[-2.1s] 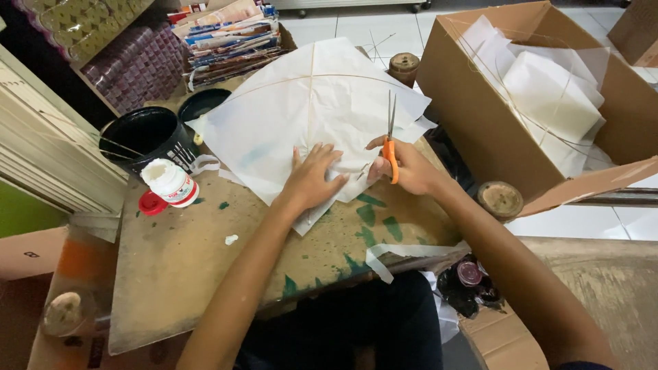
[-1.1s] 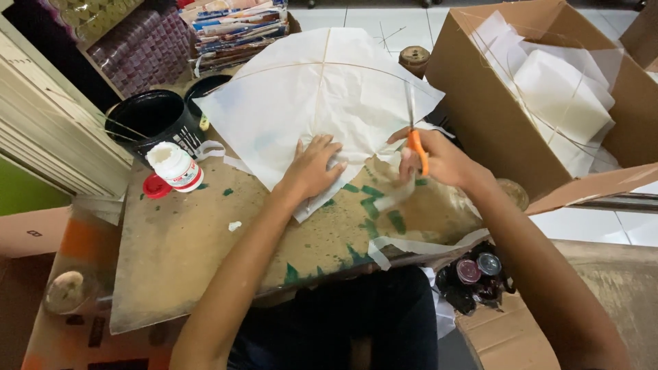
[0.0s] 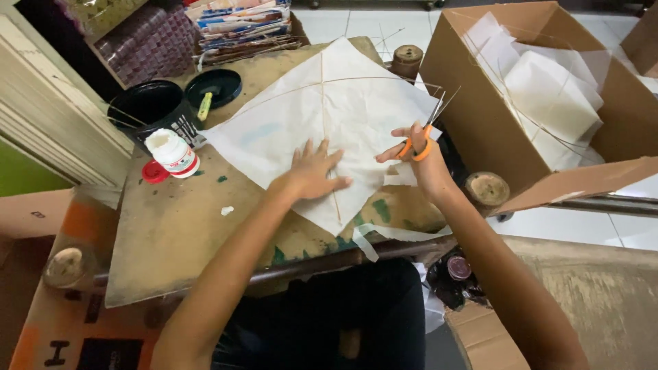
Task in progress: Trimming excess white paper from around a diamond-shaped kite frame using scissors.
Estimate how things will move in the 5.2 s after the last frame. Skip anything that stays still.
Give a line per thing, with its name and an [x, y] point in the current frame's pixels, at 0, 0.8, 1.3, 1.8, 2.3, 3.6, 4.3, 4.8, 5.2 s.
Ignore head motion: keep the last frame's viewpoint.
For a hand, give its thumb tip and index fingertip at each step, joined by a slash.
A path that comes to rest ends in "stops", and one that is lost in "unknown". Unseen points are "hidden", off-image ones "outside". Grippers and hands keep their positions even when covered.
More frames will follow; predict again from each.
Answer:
orange-handled scissors: [424, 134] [421, 109] [451, 105] [443, 121] [456, 124] [417, 179] [412, 176] [405, 176] [407, 179]
white paper kite with bamboo frame: [325, 132] [314, 143] [310, 149] [307, 160] [310, 163] [305, 169] stops
left hand: [352, 183]/[342, 155] [353, 157]/[344, 143] [370, 165]/[356, 141] [367, 162]/[357, 137] [400, 152]/[394, 141] [388, 163]/[392, 141] [388, 163]/[391, 142] [381, 158]/[390, 141] [381, 158]/[390, 142]
right hand: [419, 120]/[390, 133] [410, 98]/[390, 116] [451, 92]/[412, 107] [450, 107]/[406, 132] [467, 106]/[417, 136] [409, 164]/[410, 206] [402, 159]/[411, 198] [398, 168]/[405, 204] [396, 175]/[405, 202]

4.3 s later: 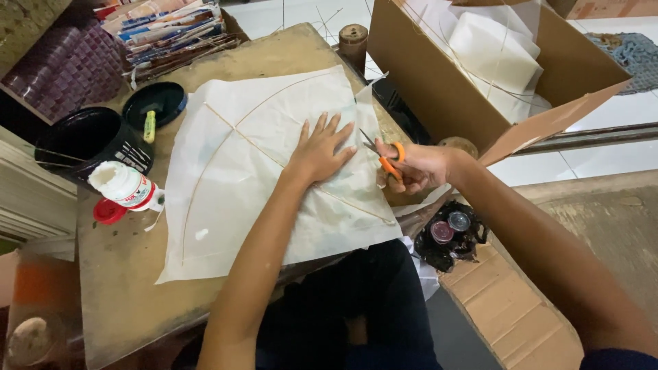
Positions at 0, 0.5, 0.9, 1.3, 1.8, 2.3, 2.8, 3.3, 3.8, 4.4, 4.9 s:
orange-handled scissors: [382, 156] [376, 158] [378, 160] [374, 153] [373, 154] [374, 153] [372, 150] [372, 147] [370, 144] [369, 143] [368, 139]
right hand: [370, 141]/[386, 178] [367, 151]/[381, 185] [367, 158]/[381, 184] [363, 146]/[378, 179] [360, 146]/[375, 177] [362, 143]/[373, 177] [359, 137]/[369, 173] [359, 129]/[368, 169] [358, 127]/[365, 168] [356, 127]/[367, 165] [356, 125]/[365, 158]

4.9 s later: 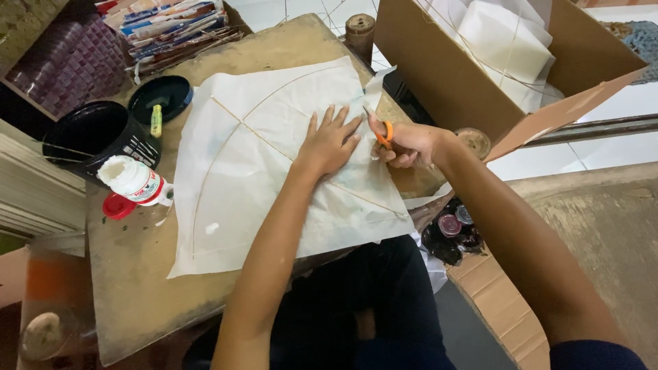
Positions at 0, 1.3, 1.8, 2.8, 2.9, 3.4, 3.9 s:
orange-handled scissors: [378, 131] [379, 119] [378, 118] [393, 130] [390, 130] [380, 125] [380, 125]
right hand: [366, 116]/[375, 150] [368, 105]/[379, 141] [367, 105]/[376, 142] [384, 116]/[400, 148] [379, 116]/[394, 147] [366, 119]/[384, 146] [365, 112]/[380, 147]

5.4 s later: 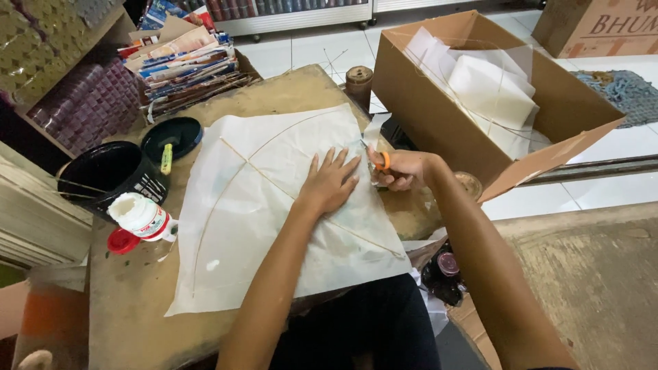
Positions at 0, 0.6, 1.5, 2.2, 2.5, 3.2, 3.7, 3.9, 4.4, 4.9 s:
orange-handled scissors: [376, 159] [375, 152] [375, 152] [374, 147] [374, 145] [373, 146] [377, 144] [377, 147] [386, 130] [328, 159]
left hand: [357, 177]/[360, 159] [358, 175]/[361, 158] [358, 175]/[360, 158] [359, 175]/[362, 157] [360, 176]/[362, 158] [360, 176]/[362, 159] [360, 177]/[363, 158] [358, 170]/[359, 149] [329, 152]/[335, 141] [289, 201]/[269, 184]
right hand: [362, 153]/[375, 177] [362, 140]/[375, 164] [359, 143]/[371, 164] [364, 132]/[372, 162] [363, 137]/[370, 165] [361, 141]/[376, 160] [369, 128]/[375, 162] [366, 132]/[373, 166] [378, 114]/[375, 150] [311, 167]/[313, 188]

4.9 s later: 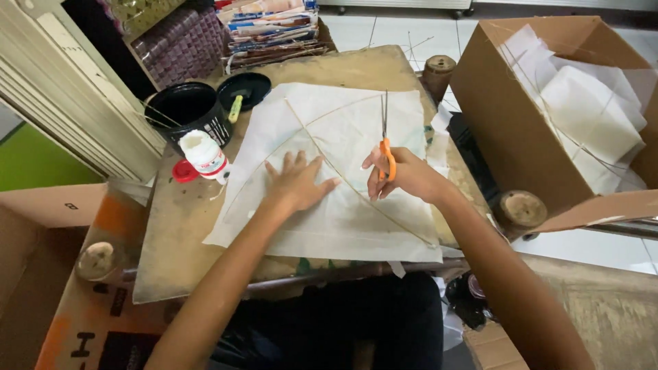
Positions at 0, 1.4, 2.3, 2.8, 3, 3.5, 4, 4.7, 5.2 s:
orange-handled scissors: [386, 147] [384, 140] [350, 139] [345, 153] [345, 155] [337, 153] [336, 136] [335, 154] [389, 136]
white paper kite with bamboo frame: [329, 172] [361, 138] [371, 135] [371, 137] [371, 138] [375, 140] [371, 135] [367, 140] [355, 137]
left hand: [336, 178]/[320, 158] [341, 158]/[339, 142] [308, 182]/[305, 161] [307, 189]/[304, 167] [309, 190]/[305, 165] [302, 187]/[301, 162] [302, 185]/[304, 160] [296, 180]/[299, 167] [287, 168]/[285, 154]
right hand: [366, 151]/[363, 172] [358, 144]/[356, 151] [327, 135]/[325, 143] [321, 156]/[317, 164] [320, 160]/[317, 165] [311, 157]/[311, 173] [311, 136]/[307, 147] [310, 164]/[316, 179] [362, 147]/[373, 168]

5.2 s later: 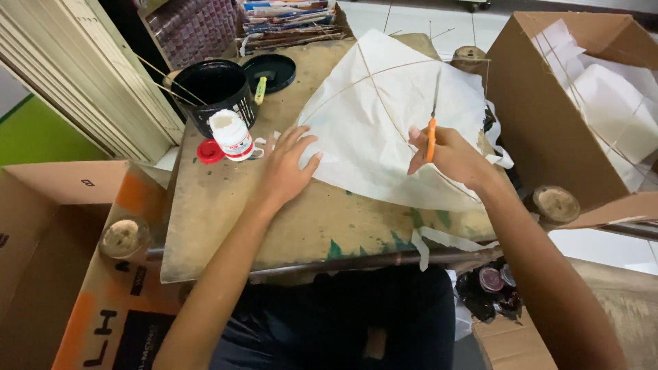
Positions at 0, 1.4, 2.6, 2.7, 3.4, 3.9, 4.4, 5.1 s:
orange-handled scissors: [432, 123] [438, 154] [517, 112] [516, 113] [524, 139] [533, 162] [514, 168] [505, 172]
white paper kite with bamboo frame: [396, 123] [398, 139] [374, 130] [373, 131] [379, 113] [390, 111] [384, 111] [384, 112]
left hand: [319, 153]/[317, 139] [347, 177]/[347, 179] [366, 201]/[371, 202] [365, 204]/[371, 207] [428, 179]/[432, 179] [450, 170]/[466, 168] [455, 189]/[460, 179] [458, 187]/[452, 184]
right hand: [404, 134]/[409, 156] [409, 158]/[406, 169] [489, 99]/[472, 117] [485, 103]/[469, 121] [493, 135]/[471, 146] [513, 156]/[487, 170] [509, 157]/[475, 184] [514, 157]/[480, 194]

